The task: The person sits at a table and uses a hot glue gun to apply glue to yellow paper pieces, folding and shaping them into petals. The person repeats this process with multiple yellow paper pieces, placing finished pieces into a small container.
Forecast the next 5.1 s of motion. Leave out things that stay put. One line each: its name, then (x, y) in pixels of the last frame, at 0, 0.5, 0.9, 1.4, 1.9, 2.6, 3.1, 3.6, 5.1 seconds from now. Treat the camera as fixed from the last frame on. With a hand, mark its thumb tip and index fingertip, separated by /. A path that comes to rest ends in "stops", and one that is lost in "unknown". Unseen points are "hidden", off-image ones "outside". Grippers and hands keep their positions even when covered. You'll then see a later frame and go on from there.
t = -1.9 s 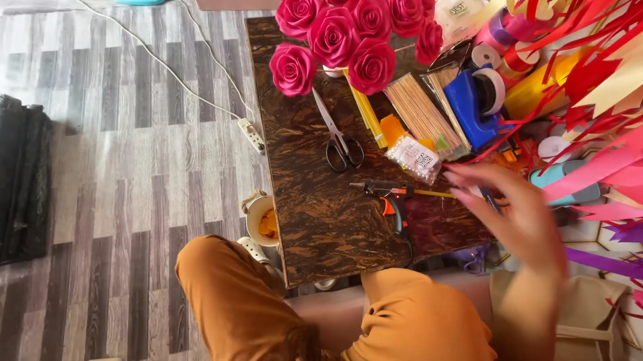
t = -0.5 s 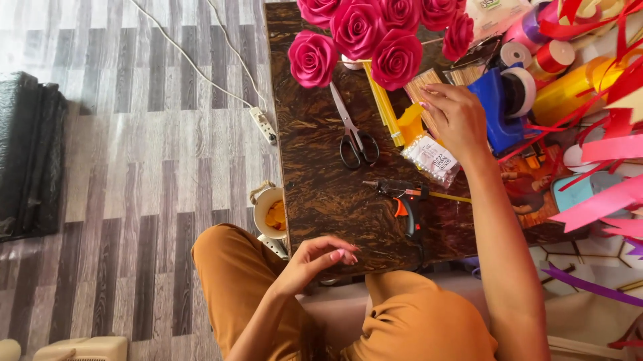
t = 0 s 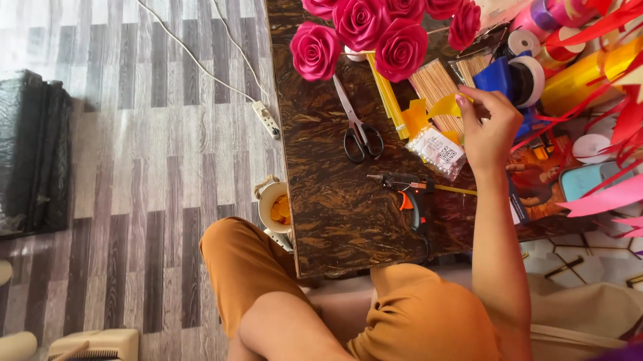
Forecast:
yellow paper strip for a petal: (446, 106) (450, 141) (385, 189) (332, 190) (337, 190) (339, 186) (331, 182) (350, 167) (341, 169)
black and orange hot glue gun: (407, 190) (407, 190) (407, 190) (407, 190) (407, 190) (407, 190) (407, 190) (406, 189) (422, 167)
right hand: (459, 96)/(462, 86) (478, 138)/(479, 132) (407, 184)/(407, 173) (513, 198)/(510, 186) (549, 159)/(549, 154) unknown

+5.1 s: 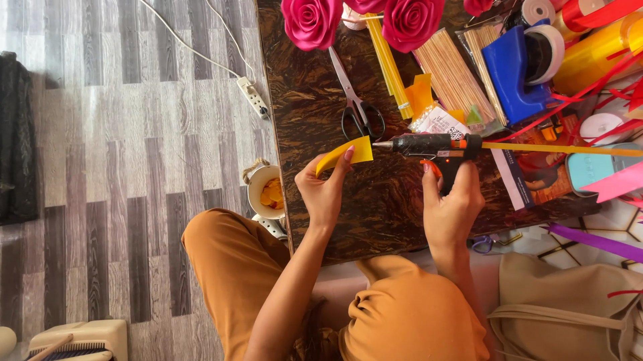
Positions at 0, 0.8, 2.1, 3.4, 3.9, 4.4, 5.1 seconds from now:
yellow paper strip for a petal: (345, 153) (349, 154) (349, 160) (348, 162) (348, 177) (350, 185) (349, 182)
black and orange hot glue gun: (436, 150) (434, 147) (413, 164) stops
left hand: (354, 151)/(350, 151) (356, 154)/(354, 156) (362, 158)/(359, 158) (376, 162)/(377, 165) (368, 173)/(380, 173) (383, 180)/(385, 175) (380, 181)/(384, 183)
right hand: (433, 164)/(446, 174) (431, 162)/(445, 166) (398, 184)/(434, 175) (380, 166)/(385, 160) (397, 173)/(389, 172) (399, 178)/(384, 176) (386, 183)/(384, 171)

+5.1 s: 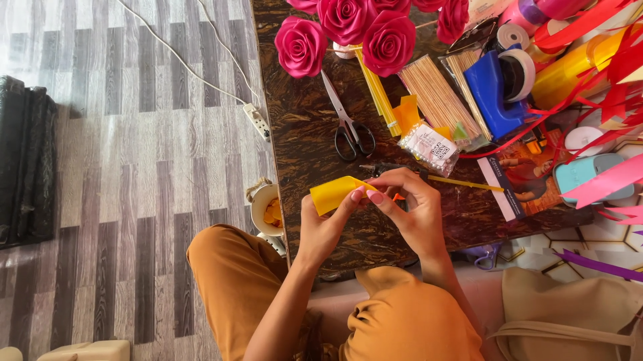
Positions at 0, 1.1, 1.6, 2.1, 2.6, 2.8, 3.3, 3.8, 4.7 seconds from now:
yellow paper strip for a petal: (337, 193) (341, 196) (342, 200) (325, 195) (336, 197) (333, 196) (342, 199) (342, 200) (346, 203)
black and orange hot glue gun: (396, 172) (396, 172) (396, 172) (396, 172) (394, 179) (407, 182) (419, 183) (413, 182) (420, 185)
left hand: (364, 190)/(368, 193) (367, 190)/(370, 202) (313, 177)/(310, 176) (324, 183)/(328, 180) (331, 187)/(335, 185) (329, 188)/(333, 185) (338, 188)/(343, 185) (341, 188)/(344, 183) (344, 191)/(349, 186)
right hand: (370, 192)/(369, 182) (376, 192)/(374, 187) (371, 184)/(366, 179) (399, 179)/(420, 185) (388, 194)/(419, 191) (404, 197)/(423, 192) (411, 195)/(427, 195) (412, 199)/(427, 202) (415, 199)/(430, 206)

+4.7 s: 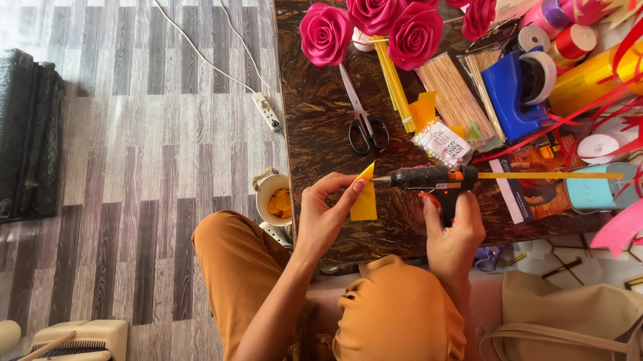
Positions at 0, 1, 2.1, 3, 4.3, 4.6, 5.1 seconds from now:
yellow paper strip for a petal: (364, 195) (358, 199) (368, 202) (368, 209) (362, 218) (360, 213) (359, 211)
black and orange hot glue gun: (436, 182) (421, 173) (412, 199) stops
left hand: (363, 182)/(367, 178) (354, 183)/(360, 181) (370, 188)/(374, 186) (370, 191)/(375, 186) (373, 205)/(372, 198) stops
right hand: (429, 196)/(444, 203) (408, 189)/(439, 187) (378, 182)/(374, 170) (380, 186)/(381, 178) (381, 197)/(376, 193) (378, 191)/(375, 183) (376, 189)/(376, 184)

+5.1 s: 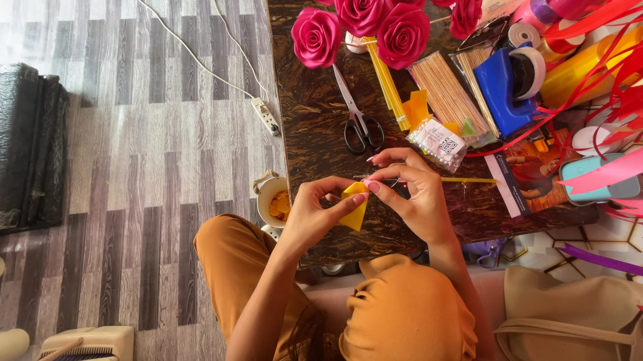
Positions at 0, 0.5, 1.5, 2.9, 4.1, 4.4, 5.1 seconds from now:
yellow paper strip for a petal: (354, 207) (354, 209) (353, 185) (328, 159) (367, 184) (370, 186) (372, 189)
black and orange hot glue gun: (401, 187) (401, 187) (401, 187) (403, 184) (451, 174) (454, 174) (457, 175)
left hand: (366, 200)/(364, 195) (372, 199)/(367, 199) (367, 197)/(363, 203) (316, 157)/(322, 149) (361, 173)/(361, 166) (364, 174)/(365, 168) (367, 177)/(368, 169)
right hand: (369, 185)/(369, 180) (367, 187)/(371, 182) (374, 179)/(377, 177) (395, 195)/(422, 194) (438, 183)/(456, 179) (439, 180)/(460, 176) (435, 177)/(459, 174)

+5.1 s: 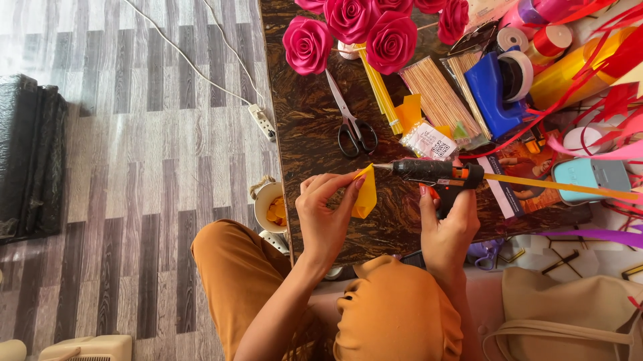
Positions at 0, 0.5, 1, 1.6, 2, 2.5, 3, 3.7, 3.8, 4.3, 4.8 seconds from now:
yellow paper strip for a petal: (365, 192) (363, 193) (364, 193) (363, 190) (364, 194) (365, 200) (360, 205) (351, 206) (348, 207) (343, 198) (357, 190)
black and orange hot glue gun: (438, 175) (433, 169) (401, 175) (388, 183) stops
left hand: (360, 180)/(360, 172) (359, 181)/(360, 174) (356, 179)/(364, 175) (356, 176)/(360, 171) (361, 180)/(362, 172) (361, 180)/(371, 178) (365, 178)/(372, 181) (359, 175)/(366, 185) (357, 175)/(363, 183) (348, 172)/(354, 179) (350, 178)/(360, 183)
right hand: (427, 179)/(450, 176) (424, 183)/(440, 187) (393, 190)/(421, 184) (411, 180)/(418, 181) (370, 183)/(376, 170) (375, 189)/(371, 188) (369, 193)/(365, 194) (364, 204)/(360, 201) (359, 205)/(359, 201) (358, 201)/(353, 194) (359, 196)/(371, 164)

